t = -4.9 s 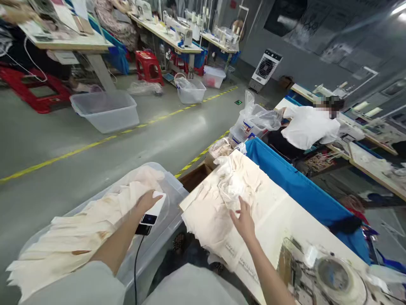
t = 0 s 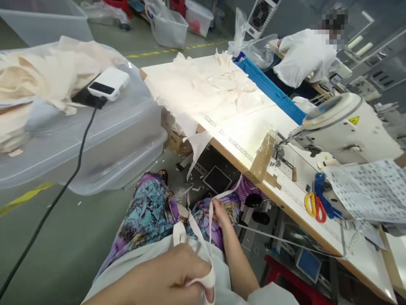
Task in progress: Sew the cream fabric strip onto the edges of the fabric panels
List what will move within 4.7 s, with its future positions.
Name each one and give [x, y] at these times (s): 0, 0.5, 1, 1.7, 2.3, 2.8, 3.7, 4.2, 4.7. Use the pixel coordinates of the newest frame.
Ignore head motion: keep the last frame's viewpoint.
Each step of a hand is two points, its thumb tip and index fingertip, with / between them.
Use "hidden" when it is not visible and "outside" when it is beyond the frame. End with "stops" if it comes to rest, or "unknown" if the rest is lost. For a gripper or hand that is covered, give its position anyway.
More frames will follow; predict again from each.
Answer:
long cream fabric strip: [202, 237] [205, 226] [202, 212] [208, 241] [210, 217] [209, 210] [233, 222] [253, 220] [253, 245]
left hand: [193, 292]/outside [191, 229]/[185, 233] [215, 206]/[211, 212] [211, 263]/[212, 274] [216, 221]/[223, 214] [210, 183]/[211, 174] [224, 178]/[225, 174] [233, 196]/[216, 194] [224, 209]/[208, 204]
right hand: [211, 195]/[209, 197] [207, 202]/[204, 204] [190, 246]/[184, 248] [212, 244]/[204, 240] [214, 227]/[205, 220] [216, 241]/[210, 240] [263, 248]/[256, 250] [306, 260]/[291, 237] [319, 285]/[313, 278]

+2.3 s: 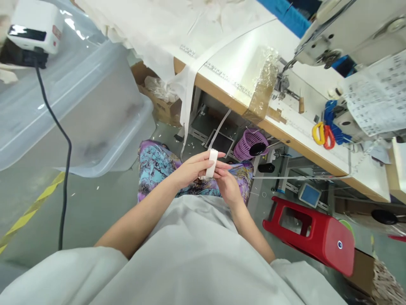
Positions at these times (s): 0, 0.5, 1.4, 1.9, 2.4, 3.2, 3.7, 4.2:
long cream fabric strip: [213, 163] [211, 160] [237, 164] [257, 154] [260, 178] [277, 207] [287, 170] [298, 198]
left hand: [218, 162]/[225, 157] [207, 135]/[206, 127] [221, 126]/[221, 123] [233, 139]/[214, 141] [224, 150]/[208, 151] [225, 129]/[221, 133] [237, 141]/[228, 147] [211, 110]/[208, 116]
right hand: [218, 172]/[209, 169] [223, 182]/[217, 184] [269, 176]/[262, 181] [315, 174]/[298, 160] [324, 198]/[318, 195] unknown

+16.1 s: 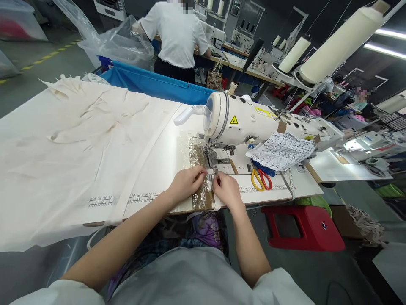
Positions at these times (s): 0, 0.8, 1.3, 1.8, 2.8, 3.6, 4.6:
long cream fabric strip: [213, 180] [214, 192] [215, 194] [215, 191] [214, 188] stops
wooden-handled awl: [233, 166] [233, 166] [233, 166] [234, 164] [216, 174] [212, 172] [235, 179]
right hand: [216, 179]/[214, 183] [212, 171]/[212, 174] [213, 170]/[211, 172] [235, 168]/[235, 163] [222, 185]/[216, 174] [217, 182]/[212, 171] [237, 182]/[234, 173]

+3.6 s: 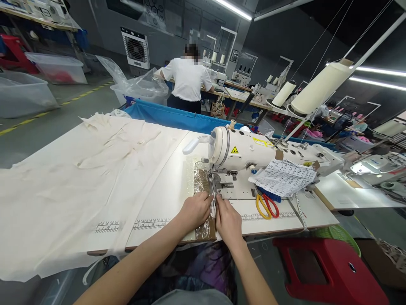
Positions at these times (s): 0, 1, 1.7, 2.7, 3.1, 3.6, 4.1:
long cream fabric strip: [214, 212] [218, 212] [219, 225] stops
wooden-handled awl: [216, 197] [239, 206] [239, 210] [219, 277] [204, 254] [193, 261] [209, 284]
left hand: [207, 205]/[212, 199] [209, 207]/[209, 203] [147, 227]/[158, 218] [152, 224]/[158, 216] [153, 223]/[158, 215] [133, 221]/[145, 210] [76, 213]/[84, 212]
right hand: [221, 208]/[216, 196] [241, 208]/[238, 199] [240, 208]/[238, 199] [221, 275]/[216, 277] [200, 259]/[194, 251] [189, 265]/[184, 260] [202, 280]/[193, 272]

